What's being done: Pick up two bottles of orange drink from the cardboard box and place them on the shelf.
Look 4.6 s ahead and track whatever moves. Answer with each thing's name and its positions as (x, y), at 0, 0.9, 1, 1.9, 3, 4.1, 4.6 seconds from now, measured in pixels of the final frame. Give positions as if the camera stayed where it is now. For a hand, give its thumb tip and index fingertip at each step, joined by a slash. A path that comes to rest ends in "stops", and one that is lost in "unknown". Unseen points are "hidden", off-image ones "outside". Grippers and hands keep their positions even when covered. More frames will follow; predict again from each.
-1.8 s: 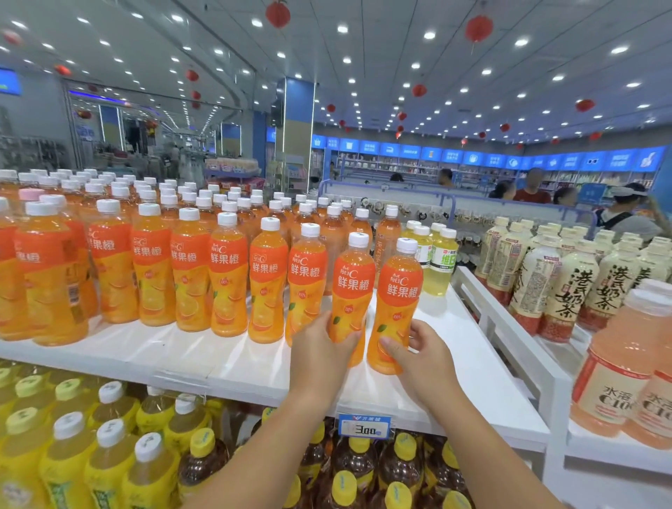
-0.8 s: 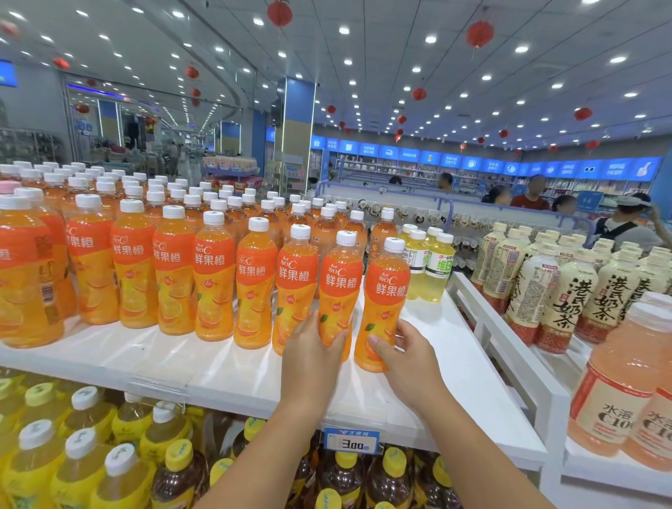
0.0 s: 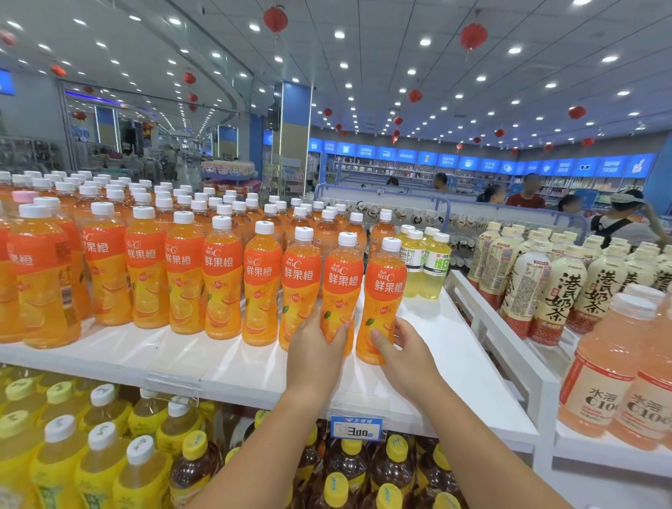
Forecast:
left hand: (349, 319)/(336, 298) (364, 355)/(360, 329) (375, 374)/(372, 343) unknown
right hand: (372, 329)/(376, 317) (405, 366)/(411, 346) (415, 392)/(425, 366) unknown

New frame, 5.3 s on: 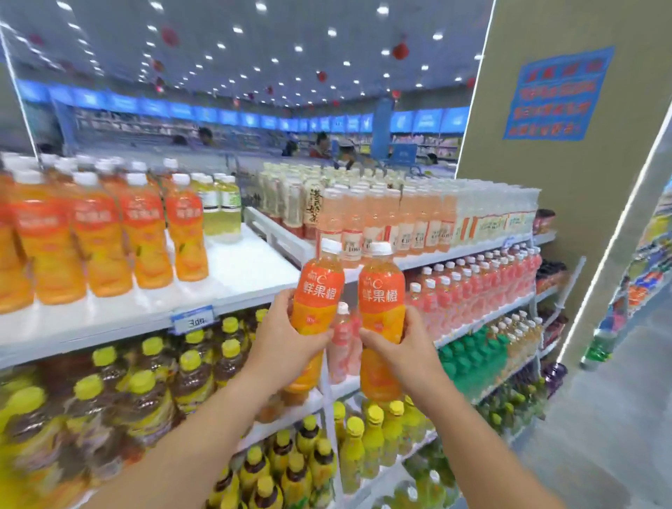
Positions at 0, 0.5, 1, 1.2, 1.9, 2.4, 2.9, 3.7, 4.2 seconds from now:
orange drink bottle: (314, 315) (214, 249) (230, 227) (230, 225) (224, 225) (222, 222) stops
orange drink bottle: (381, 320) (260, 236) (264, 222) (266, 219) (258, 216) (254, 215) stops
left hand: (331, 326)/(308, 293) (236, 256)/(214, 234) (250, 233)/(225, 206) (250, 232)/(223, 206) (238, 242)/(224, 235) (237, 238)/(216, 231) (236, 237)/(221, 227) (237, 237)/(222, 229) (227, 236)/(220, 233)
right hand: (353, 328)/(374, 311) (253, 249)/(268, 237) (254, 239)/(262, 227) (255, 237)/(261, 224) (251, 245)/(253, 239) (247, 243)/(247, 235) (248, 243)/(245, 236) (248, 241)/(245, 231) (256, 237)/(252, 234)

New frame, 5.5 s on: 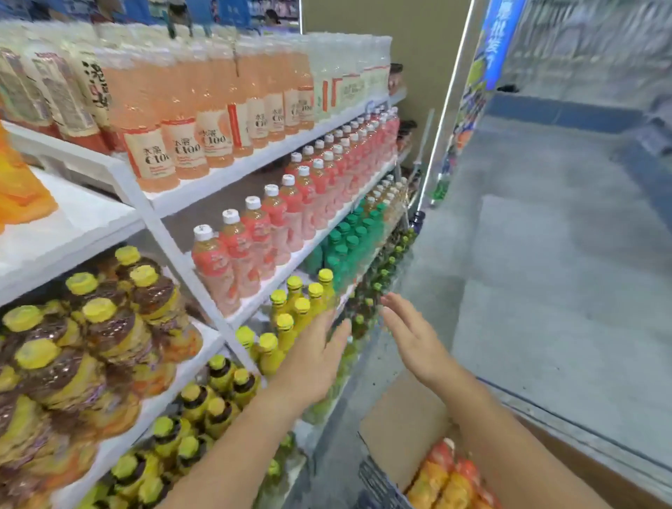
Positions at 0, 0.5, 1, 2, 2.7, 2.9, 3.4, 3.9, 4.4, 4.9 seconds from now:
orange drink bottle: hidden (448, 494) (448, 494) outside (508, 413) (485, 380) (251, 352) outside hidden hidden
orange drink bottle: hidden outside outside outside (604, 474) (593, 418) (381, 347) outside hidden hidden
left hand: (350, 320)/(347, 302) (511, 459)/(497, 452) outside/(479, 498) outside/(489, 502) (559, 435)/(527, 408) (542, 406)/(506, 374) (311, 389)/(257, 354) unknown
right hand: (382, 311)/(380, 294) (579, 502)/(570, 485) outside outside (588, 470)/(602, 456) (575, 421)/(584, 403) (368, 374)/(372, 339) outside unknown

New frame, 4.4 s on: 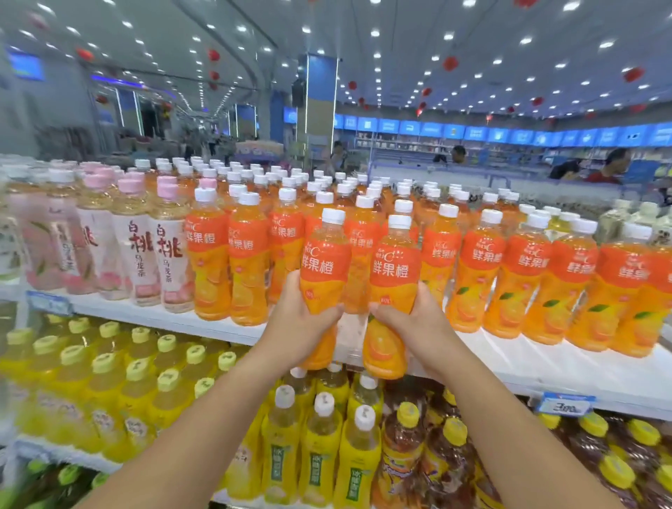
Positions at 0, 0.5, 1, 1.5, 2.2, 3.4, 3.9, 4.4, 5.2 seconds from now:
orange drink bottle: (322, 289) (296, 270) (305, 267) (300, 266) (297, 265) (290, 262) (288, 265) (288, 265) hidden
orange drink bottle: (391, 297) (347, 274) (344, 273) (336, 270) (334, 270) (330, 268) (328, 270) (328, 270) hidden
left hand: (344, 303)/(323, 271) (313, 281)/(289, 252) (312, 291)/(293, 265) (305, 293)/(283, 266) (296, 293)/(284, 272) (280, 290)/(276, 271) (295, 343)/(291, 314) outside unknown
right hand: (370, 304)/(381, 281) (327, 283)/(345, 254) (329, 298)/(341, 282) (324, 295)/(337, 275) (322, 295)/(337, 276) (318, 294)/(333, 283) (340, 343)/(369, 320) outside unknown

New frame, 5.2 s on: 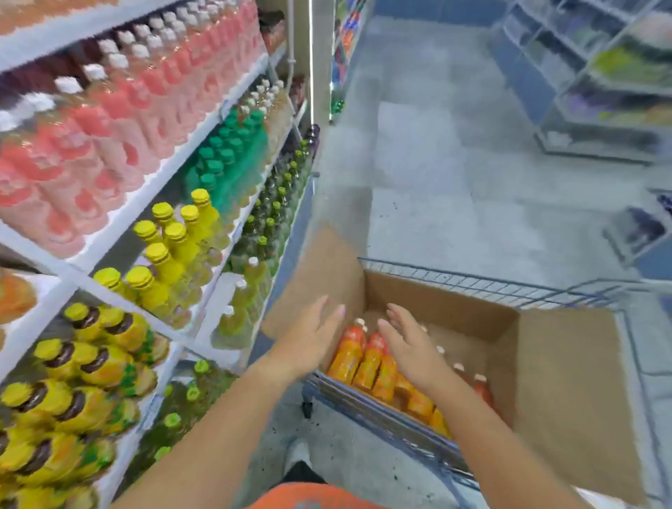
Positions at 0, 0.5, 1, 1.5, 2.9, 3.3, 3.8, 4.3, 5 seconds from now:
orange drink bottle: hidden (432, 385) (432, 385) (437, 390) (420, 327) (370, 250) (250, 160) outside hidden
orange drink bottle: hidden (480, 412) (480, 412) (482, 426) (470, 348) (431, 263) (334, 150) outside hidden
left hand: (340, 307)/(328, 294) (415, 336)/(402, 332) (443, 381)/(433, 379) (445, 399)/(437, 393) (424, 337)/(413, 313) (372, 266)/(367, 235) (281, 185)/(243, 140) outside unknown
right hand: (376, 323)/(385, 307) (444, 367)/(452, 366) (463, 399)/(470, 404) (467, 425)/(488, 435) (461, 350)/(476, 347) (418, 269)/(433, 259) (325, 173)/(337, 151) outside unknown

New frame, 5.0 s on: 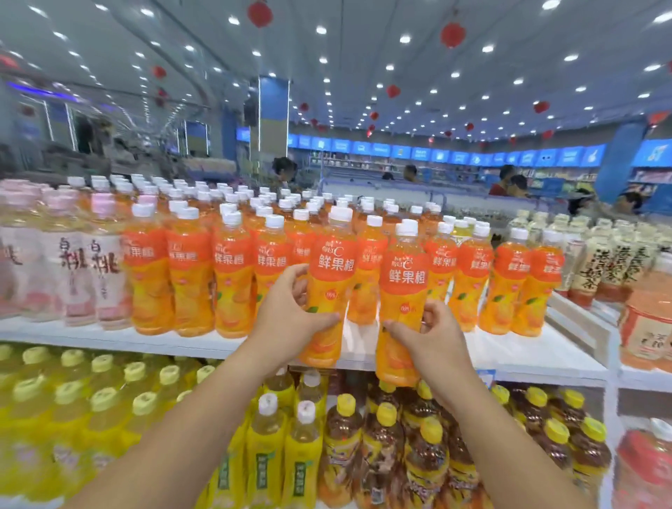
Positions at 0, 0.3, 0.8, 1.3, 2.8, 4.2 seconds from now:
orange drink bottle: (329, 288) (324, 278) (325, 281) (324, 280) (316, 278) (314, 274)
orange drink bottle: (401, 304) (377, 287) (368, 285) (365, 284) (354, 282) (353, 280)
left hand: (342, 319)/(319, 272) (333, 306)/(313, 264) (335, 306)/(314, 271) (339, 307)/(312, 279) (323, 312)/(296, 284) (322, 334)/(304, 312)
right hand: (381, 319)/(401, 302) (359, 302)/(378, 288) (356, 306)/(367, 289) (352, 311)/(364, 292) (342, 308)/(351, 293) (354, 334)/(358, 314)

